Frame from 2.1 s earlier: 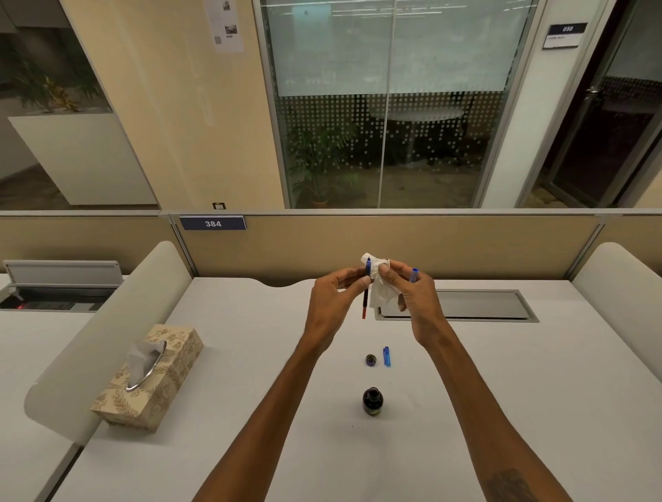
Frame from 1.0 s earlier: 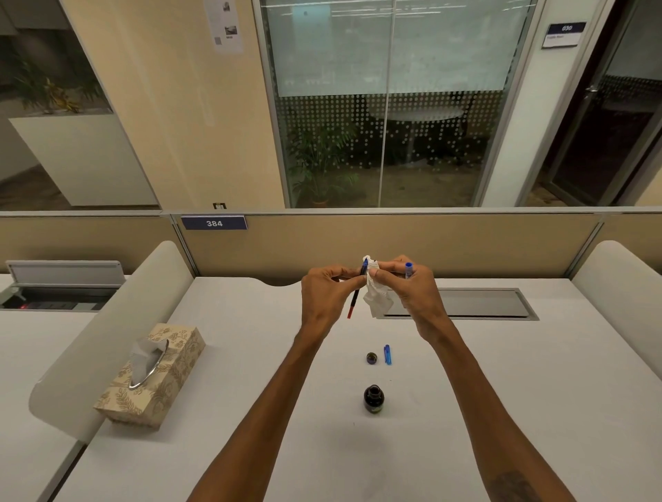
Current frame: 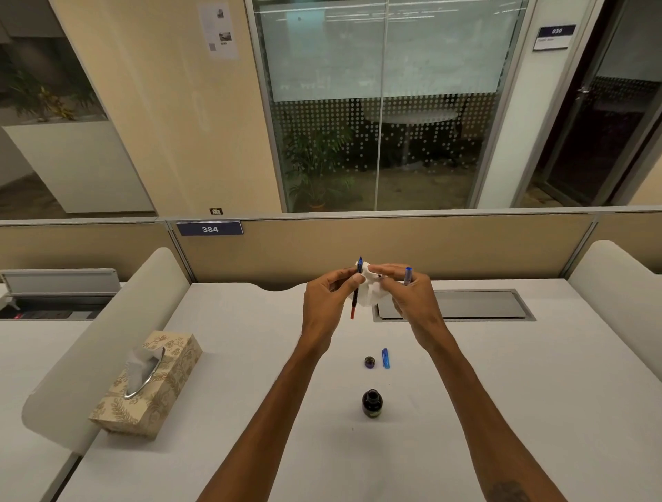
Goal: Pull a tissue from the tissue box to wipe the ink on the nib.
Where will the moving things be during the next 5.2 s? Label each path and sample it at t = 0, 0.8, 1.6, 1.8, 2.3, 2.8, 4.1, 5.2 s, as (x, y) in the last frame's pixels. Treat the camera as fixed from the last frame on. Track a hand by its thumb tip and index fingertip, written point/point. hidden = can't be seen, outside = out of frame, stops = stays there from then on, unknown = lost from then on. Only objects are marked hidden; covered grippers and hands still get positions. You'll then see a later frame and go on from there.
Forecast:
white tissue: (369, 288) (366, 274) (373, 276) (373, 280) (365, 287) (351, 301) (337, 311) (321, 307)
fountain pen nib section with ink converter: (357, 286) (360, 289) (370, 278) (368, 276) (358, 278) (365, 270) (351, 271) (323, 267)
silver-blue pen barrel: (408, 276) (412, 273) (415, 271) (414, 272) (417, 285) (390, 298) (377, 289) (366, 289)
left hand: (358, 277)/(355, 268) (362, 282)/(359, 282) (373, 282)/(369, 280) (365, 281)/(361, 276) (348, 269)/(348, 267) (354, 266)/(357, 259) (342, 265)/(348, 258) (310, 268)/(316, 261)
right hand: (381, 274)/(375, 271) (378, 278)/(374, 270) (379, 280)/(374, 272) (378, 282)/(375, 273) (379, 285)/(376, 278) (350, 304)/(352, 299) (338, 303)/(360, 286) (370, 299)/(368, 291)

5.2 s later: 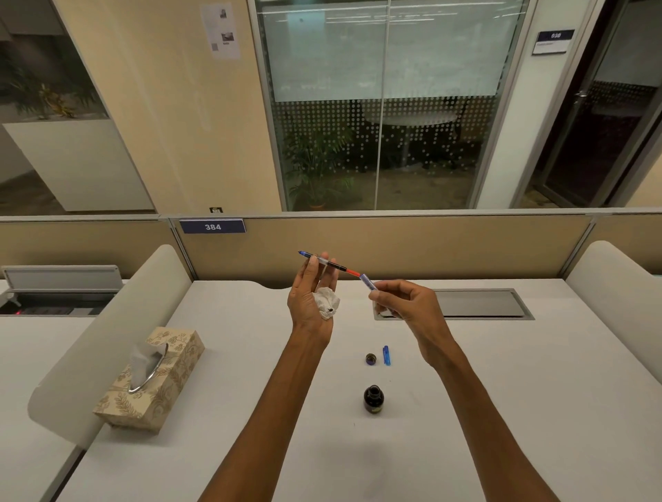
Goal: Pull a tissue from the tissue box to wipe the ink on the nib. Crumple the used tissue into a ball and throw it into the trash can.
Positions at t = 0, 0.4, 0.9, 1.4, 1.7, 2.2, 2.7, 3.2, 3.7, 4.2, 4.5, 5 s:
white tissue: (326, 302) (332, 305) (348, 313) (346, 310) (348, 310) (349, 312) (354, 312) (356, 316) (358, 320) (364, 329) (359, 346) (351, 381)
fountain pen nib section with ink converter: (328, 263) (333, 265) (342, 266) (342, 264) (344, 265) (345, 265) (349, 268) (352, 271) (355, 274) (370, 283) (401, 329) (391, 387)
silver-blue pen barrel: (370, 285) (373, 284) (364, 278) (373, 285) (368, 283) (368, 283) (371, 283) (373, 286) (373, 294) (380, 299) (407, 358) (400, 414)
left hand: (316, 263)/(321, 257) (323, 265)/(328, 259) (341, 272)/(349, 266) (343, 271)/(350, 265) (344, 272)/(351, 266) (343, 273)/(351, 267) (347, 275)/(356, 269) (350, 277)/(358, 271) (353, 281)/(362, 276) (369, 292)/(372, 288) (355, 306)/(363, 306) (350, 348)/(356, 343)
right hand: (374, 294)/(373, 287) (378, 290)/(376, 281) (373, 281)/(370, 280) (371, 283)/(369, 287) (377, 280)/(373, 288) (374, 285)/(376, 284) (380, 283)/(375, 287) (373, 289)/(374, 292) (380, 289)/(370, 302) (380, 299)/(380, 296) (400, 341)/(401, 344) (396, 403)/(392, 405)

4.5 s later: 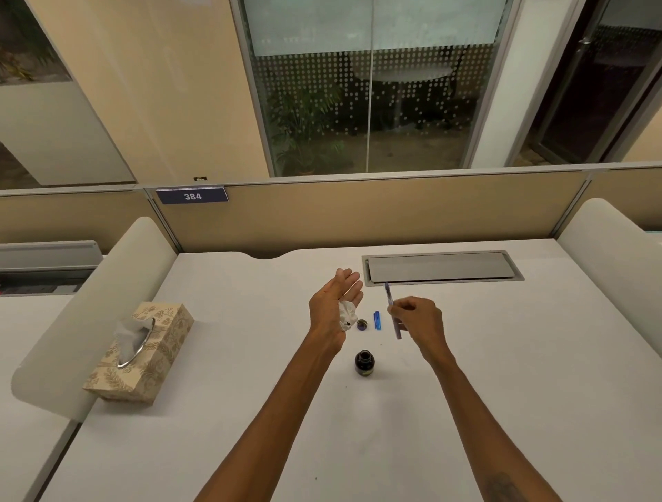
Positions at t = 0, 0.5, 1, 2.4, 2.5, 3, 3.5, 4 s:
white tissue: (348, 315) (340, 348) (335, 355) (272, 330) (280, 332) (319, 327) (261, 359) outside
fountain pen nib section with ink converter: (390, 296) (381, 352) (382, 354) hidden hidden hidden hidden (360, 412)
silver-blue pen barrel: (396, 324) (390, 378) (387, 379) hidden hidden (389, 382) stops
left hand: (342, 274)/(351, 274) (339, 317)/(345, 311) (333, 324)/(336, 315) (238, 290)/(260, 271) (246, 293)/(271, 274) (314, 306)/(321, 301) (249, 358)/(255, 344) outside/(101, 494)
right hand: (390, 308)/(390, 310) (386, 367)/(383, 369) (383, 359)/(390, 360) (269, 336)/(266, 328) (276, 338)/(273, 329) (328, 322)/(322, 316) (268, 355)/(262, 344) (112, 499)/(108, 487)

